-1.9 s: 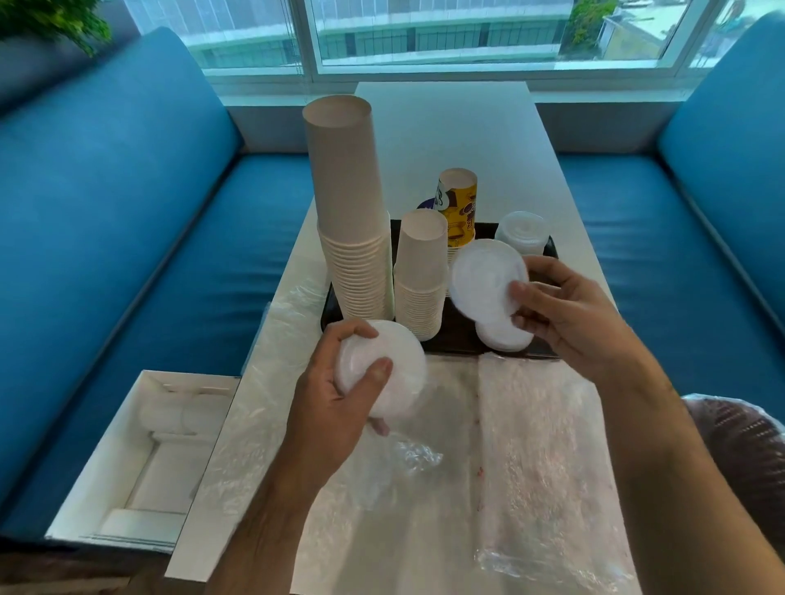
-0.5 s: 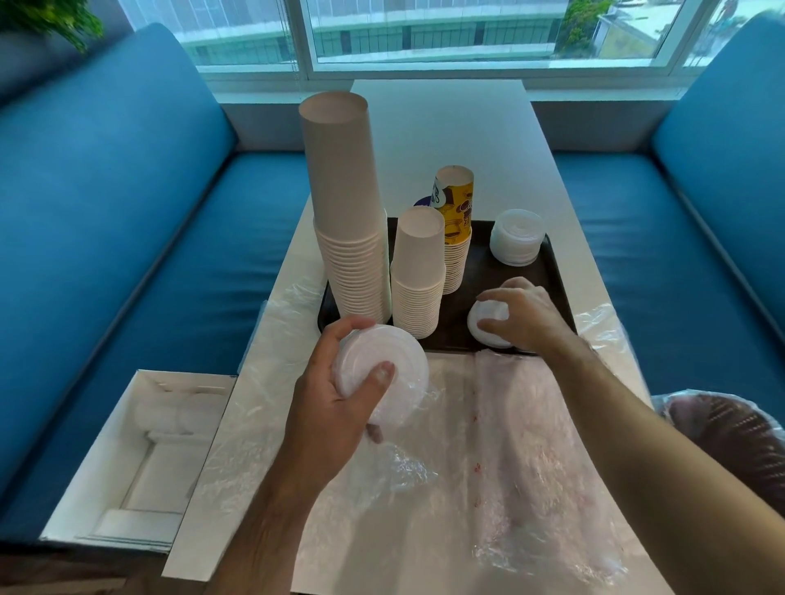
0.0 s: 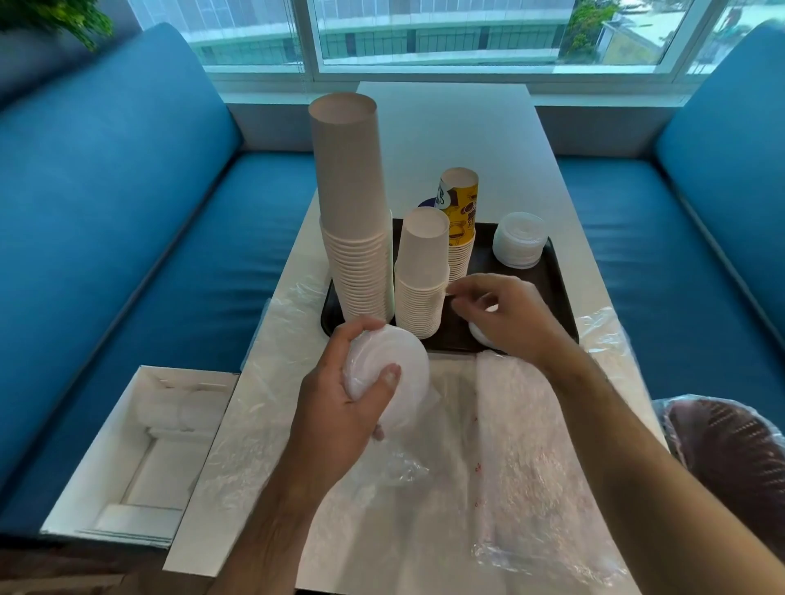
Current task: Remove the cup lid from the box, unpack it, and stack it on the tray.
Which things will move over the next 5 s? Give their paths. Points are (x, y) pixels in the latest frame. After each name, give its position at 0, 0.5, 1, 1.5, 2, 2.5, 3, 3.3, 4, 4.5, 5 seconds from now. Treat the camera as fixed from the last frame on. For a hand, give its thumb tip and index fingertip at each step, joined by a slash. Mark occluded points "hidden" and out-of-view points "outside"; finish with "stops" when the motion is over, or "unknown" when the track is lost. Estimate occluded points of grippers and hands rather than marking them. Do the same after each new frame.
translucent plastic cup lid: hidden (419, 381) (508, 309) (503, 319) (492, 320) (502, 318) stops
translucent plastic cup lid: hidden hidden hidden hidden hidden hidden (386, 361) (389, 363) (401, 360) (449, 298) (504, 302)
left hand: (404, 359)/(384, 322) (422, 362)/(398, 322) (402, 364)/(382, 331) (397, 363)/(373, 321) (397, 362)/(372, 322) (402, 360)/(380, 323) (412, 364)/(388, 320) (419, 369)/(394, 322) (429, 373)/(408, 329) (414, 356)/(397, 341) (398, 356)/(388, 335)
right hand: (455, 301)/(445, 285) (413, 353)/(418, 333) (514, 291)/(514, 276) (518, 309)/(526, 305) (480, 330)/(479, 298) (467, 305)/(460, 289) (404, 356)/(400, 327) (406, 358)/(400, 321) (414, 357)/(417, 328) (485, 297)/(471, 283) (518, 301)/(524, 297)

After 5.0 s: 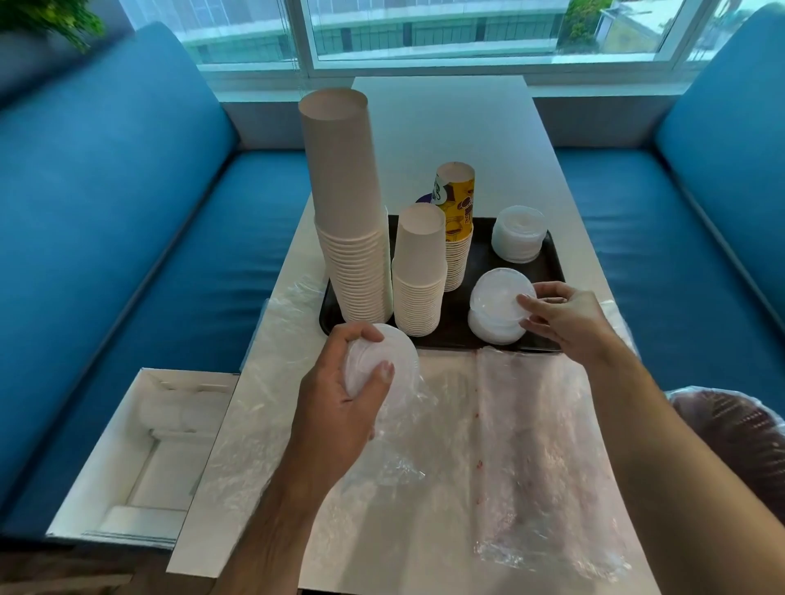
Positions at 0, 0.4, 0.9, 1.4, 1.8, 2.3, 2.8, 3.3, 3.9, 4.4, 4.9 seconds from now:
translucent plastic cup lid: (503, 298) (501, 308) (496, 311) (494, 311) (491, 312) (490, 313) (488, 315) (503, 310) stops
clear plastic lid bag: (392, 411) (387, 413) (389, 413) (386, 412) (385, 412) (387, 413) (389, 417) (404, 413) (409, 416) (407, 415) (403, 417)
left hand: (395, 356)/(384, 334) (388, 357)/(375, 335) (389, 356)/(376, 335) (386, 358)/(373, 336) (385, 357)/(372, 336) (390, 358)/(376, 336) (393, 360)/(374, 327) (414, 354)/(395, 311) (425, 361)/(407, 317) (423, 359)/(408, 317) (425, 365)/(398, 315)
right hand: (517, 296)/(522, 292) (518, 307)/(528, 302) (489, 337)/(508, 293) (484, 338)/(501, 297) (480, 341)/(495, 309) (477, 330)/(481, 303) (474, 315)/(476, 287) (416, 355)/(411, 318) (414, 360)/(412, 323) (412, 361)/(411, 319) (410, 364)/(425, 338)

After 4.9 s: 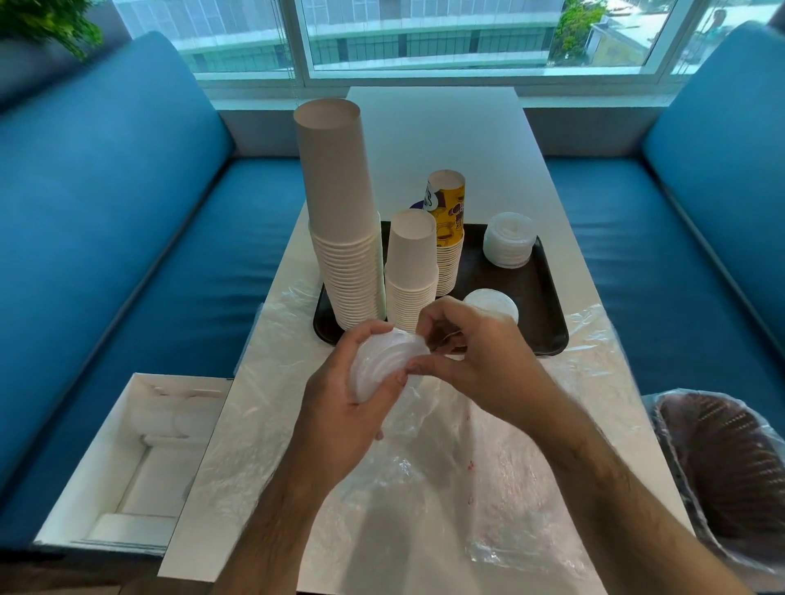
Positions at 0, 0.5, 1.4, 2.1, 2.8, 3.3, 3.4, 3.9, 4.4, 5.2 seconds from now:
translucent plastic cup lid: (388, 359) (501, 269) (483, 312) (482, 314) (480, 317) (480, 317) (480, 317) hidden hidden hidden
translucent plastic cup lid: hidden hidden hidden (375, 359) (383, 365) (495, 284) (497, 295) (485, 311) (487, 313) hidden
clear plastic lid bag: (394, 415) (376, 417) (373, 418) (378, 412) (385, 429) (375, 419) (375, 420) (374, 423) (376, 419) (381, 415)
left hand: (415, 365)/(390, 316) (381, 351)/(360, 320) (384, 357)/(362, 324) (395, 359)/(379, 319) (418, 396)/(369, 337) (381, 359)/(357, 323) (383, 360)/(361, 324) (380, 362)/(357, 326) (387, 359)/(361, 323) (400, 362)/(372, 331)
right hand: (402, 364)/(416, 339) (524, 274)/(528, 262) (479, 320)/(478, 292) (425, 313)/(415, 297) (409, 349)/(411, 333) (515, 280)/(519, 277) (512, 288)/(519, 284) (485, 310)/(487, 281) (491, 319)/(496, 296) (426, 320)/(415, 306)

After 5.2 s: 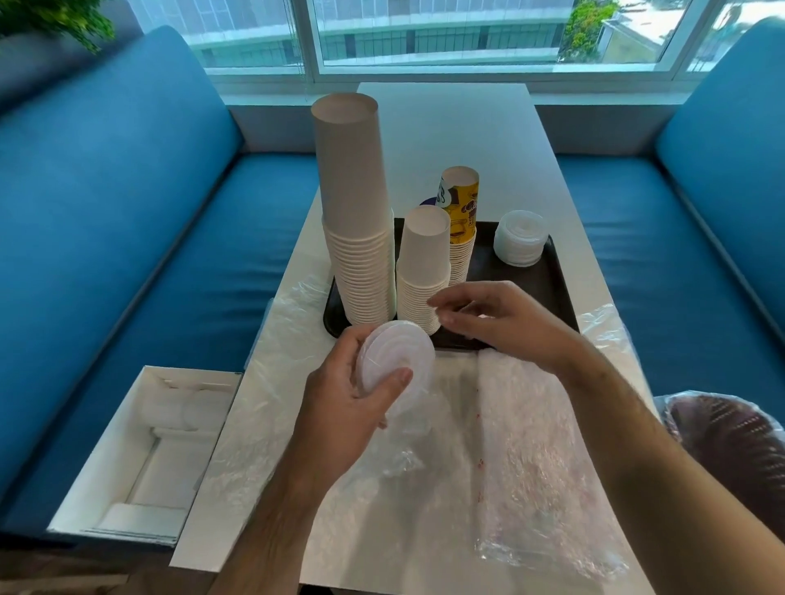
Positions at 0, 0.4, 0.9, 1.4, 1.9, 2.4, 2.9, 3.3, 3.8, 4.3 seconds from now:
translucent plastic cup lid: (396, 361) (436, 320) (437, 321) (479, 294) (500, 307) (495, 310) (508, 276) (523, 267) (527, 266) (540, 264)
stack of plastic cup lids: (498, 321) (498, 321) (498, 321) (498, 321) (498, 321) (492, 316) (508, 277) (522, 270) (525, 272) (537, 273)
clear plastic lid bag: (396, 411) (397, 410) (406, 412) (405, 402) (400, 405) (398, 405) (394, 396) (390, 391) (390, 393) (389, 371)
left hand: (415, 359)/(388, 328) (409, 368)/(408, 358) (418, 352)/(413, 340) (398, 349)/(404, 344) (391, 353)/(395, 345) (391, 354)/(391, 341) (383, 354)/(385, 340) (379, 349)/(382, 338) (379, 354)/(380, 338) (380, 344)/(378, 319)
right hand: (440, 318)/(429, 303) (468, 316)/(457, 298) (463, 321)/(449, 288) (516, 278)/(503, 255) (522, 295)/(526, 287) (492, 328)/(493, 306) (505, 288)/(509, 271) (519, 276)/(521, 262) (528, 289)/(516, 259) (501, 289)/(501, 265)

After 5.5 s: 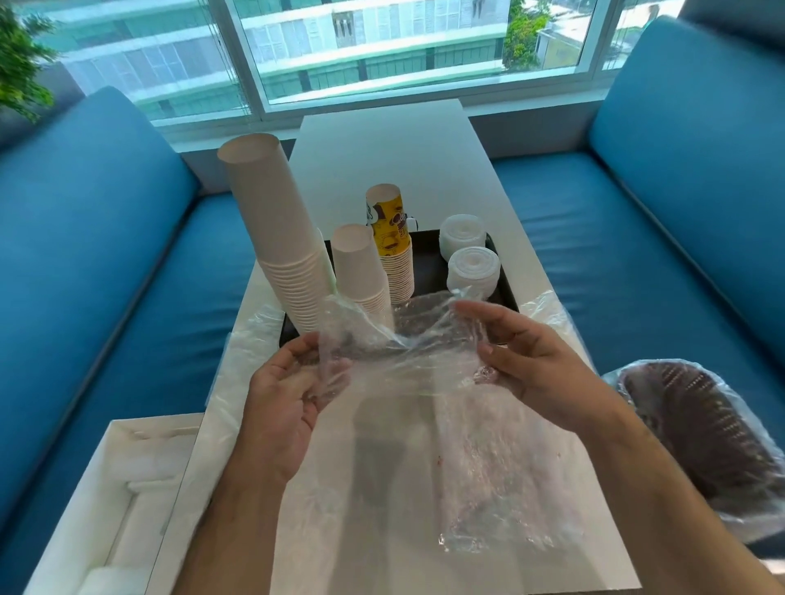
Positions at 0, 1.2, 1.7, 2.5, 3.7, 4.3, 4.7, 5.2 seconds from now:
clear plastic lid bag: (400, 343) (410, 351) (411, 340) (409, 337) (414, 314) (473, 391) (481, 425) (476, 434)
left hand: (324, 373)/(326, 335) (336, 340)/(353, 356) (333, 343)/(342, 336) (339, 362)/(331, 300) (352, 367)/(381, 272) (445, 375)/(456, 338) (459, 402)/(469, 355) (450, 392)/(463, 356)
right hand: (479, 352)/(455, 309) (480, 339)/(466, 306) (483, 339)/(466, 312) (482, 360)/(466, 292) (485, 344)/(474, 251) (506, 395)/(507, 377) (478, 447)/(477, 399) (473, 467)/(469, 421)

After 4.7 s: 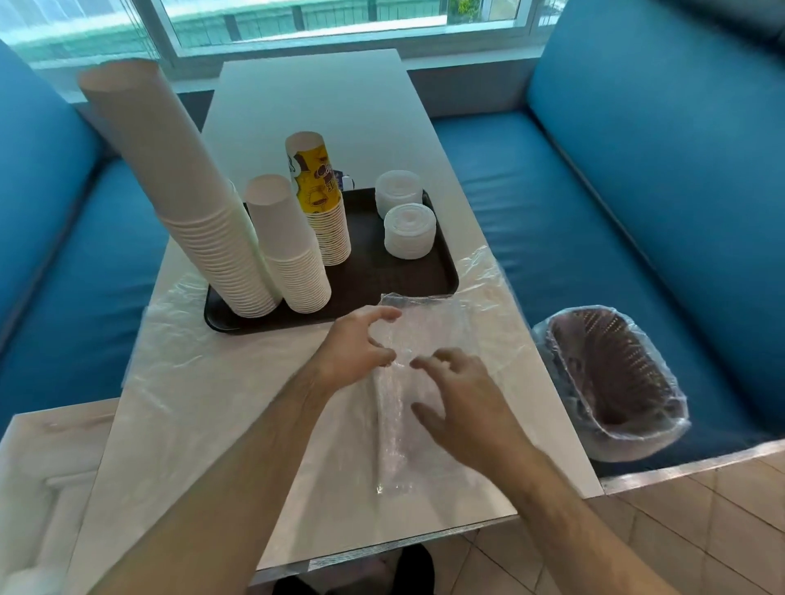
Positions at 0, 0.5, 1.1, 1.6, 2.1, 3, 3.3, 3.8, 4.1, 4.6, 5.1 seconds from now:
clear plastic lid bag: (423, 380) (419, 390) (422, 391) (423, 389) (427, 389) (469, 380) (469, 380) hidden hidden hidden hidden
left hand: (394, 358)/(403, 312) (386, 350)/(398, 313) (383, 391)/(447, 342) (377, 400)/(451, 337) (394, 384)/(446, 333) (105, 436)/(109, 416) (20, 479)/(24, 463) (55, 452)/(26, 445) (74, 457)/(48, 438) (81, 460)/(56, 440) (64, 457)/(39, 443)
right hand: (411, 399)/(411, 353) (409, 419)/(405, 376) (404, 424)/(400, 383) (398, 479)/(395, 395) (390, 485)/(400, 393) (113, 440)/(108, 422) (13, 510)/(28, 489) (42, 496)/(72, 507) (62, 493)/(80, 501) (60, 493)/(77, 500) (66, 492)/(84, 500)

